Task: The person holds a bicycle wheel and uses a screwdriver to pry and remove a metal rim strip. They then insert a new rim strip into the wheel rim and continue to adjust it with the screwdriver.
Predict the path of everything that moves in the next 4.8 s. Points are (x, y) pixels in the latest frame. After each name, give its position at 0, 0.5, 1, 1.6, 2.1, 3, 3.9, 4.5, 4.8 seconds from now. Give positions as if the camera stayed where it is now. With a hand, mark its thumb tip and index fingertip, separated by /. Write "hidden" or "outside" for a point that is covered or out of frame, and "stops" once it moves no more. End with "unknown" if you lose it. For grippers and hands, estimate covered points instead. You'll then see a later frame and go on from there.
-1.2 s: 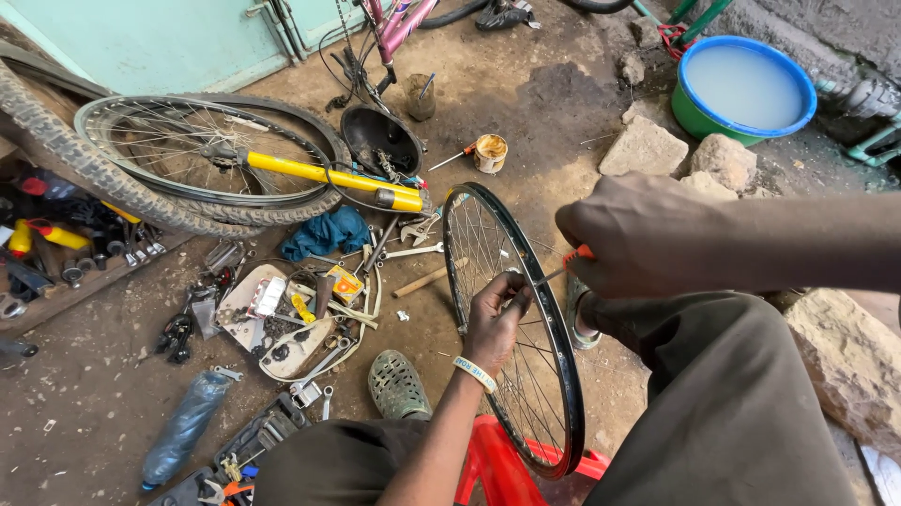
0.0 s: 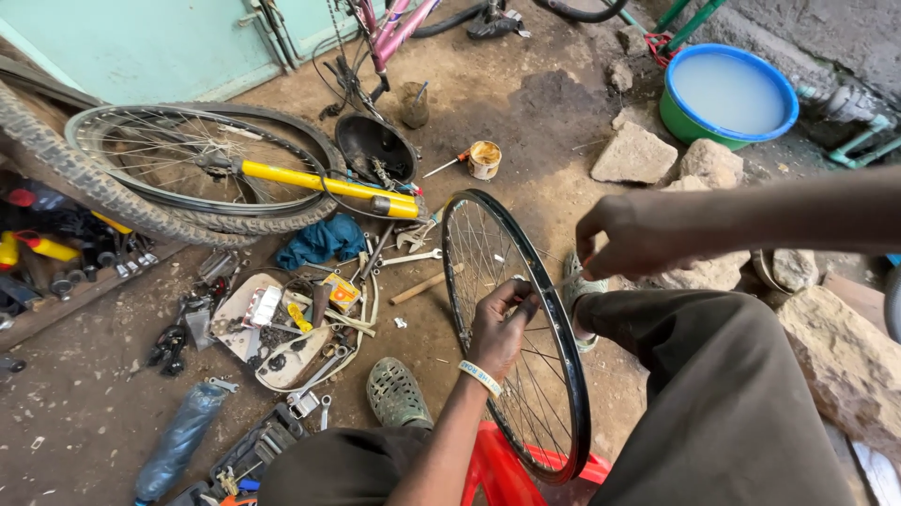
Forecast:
orange-handled screwdriver: hidden (561, 289) (576, 272) (567, 281) (561, 280) (560, 289) (582, 288) (586, 286) (589, 291)
left hand: (538, 297)/(542, 299) (545, 300)/(550, 301) (514, 304)/(517, 303) (522, 307)/(525, 305) (532, 308)/(538, 307) (535, 306)/(538, 302) (539, 309)/(545, 307) (540, 307)/(543, 306) (553, 311)/(558, 310)
right hand: (590, 273)/(592, 267) (603, 297)/(609, 296) (571, 275)/(564, 279) (570, 279)/(569, 292) (568, 298)/(568, 293) (589, 281)/(611, 289) (586, 304)/(602, 314) (589, 292)/(582, 318) (602, 293)/(585, 314)

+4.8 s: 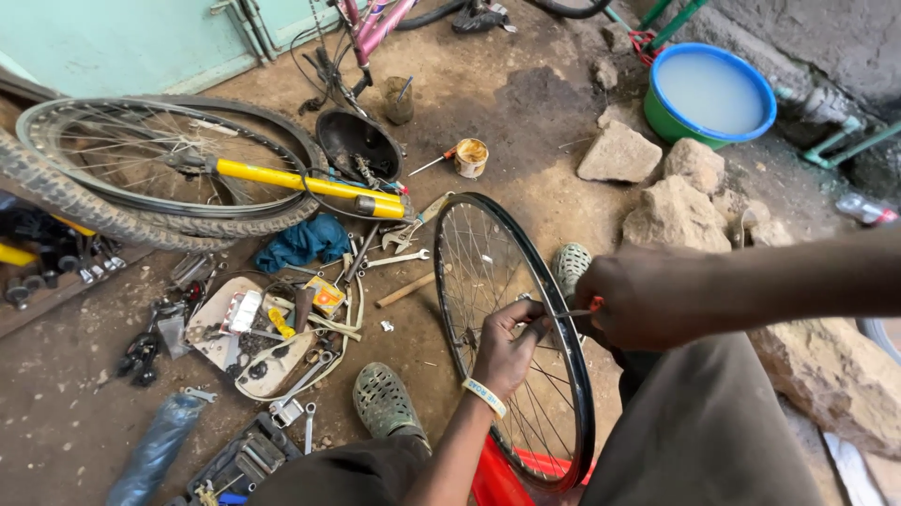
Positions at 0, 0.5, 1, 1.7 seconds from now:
black-rimmed bicycle wheel without tire: (514, 340) (514, 338) (522, 334) (496, 329)
orange-handled screwdriver: (593, 306) (595, 314) (611, 301) (584, 263)
left hand: (550, 322)/(556, 321) (548, 323)/(553, 319) (553, 322)/(559, 317) (494, 303)/(511, 295)
right hand: (607, 309)/(587, 329) (617, 308)/(611, 325) (615, 304)/(598, 316) (587, 281)/(561, 269)

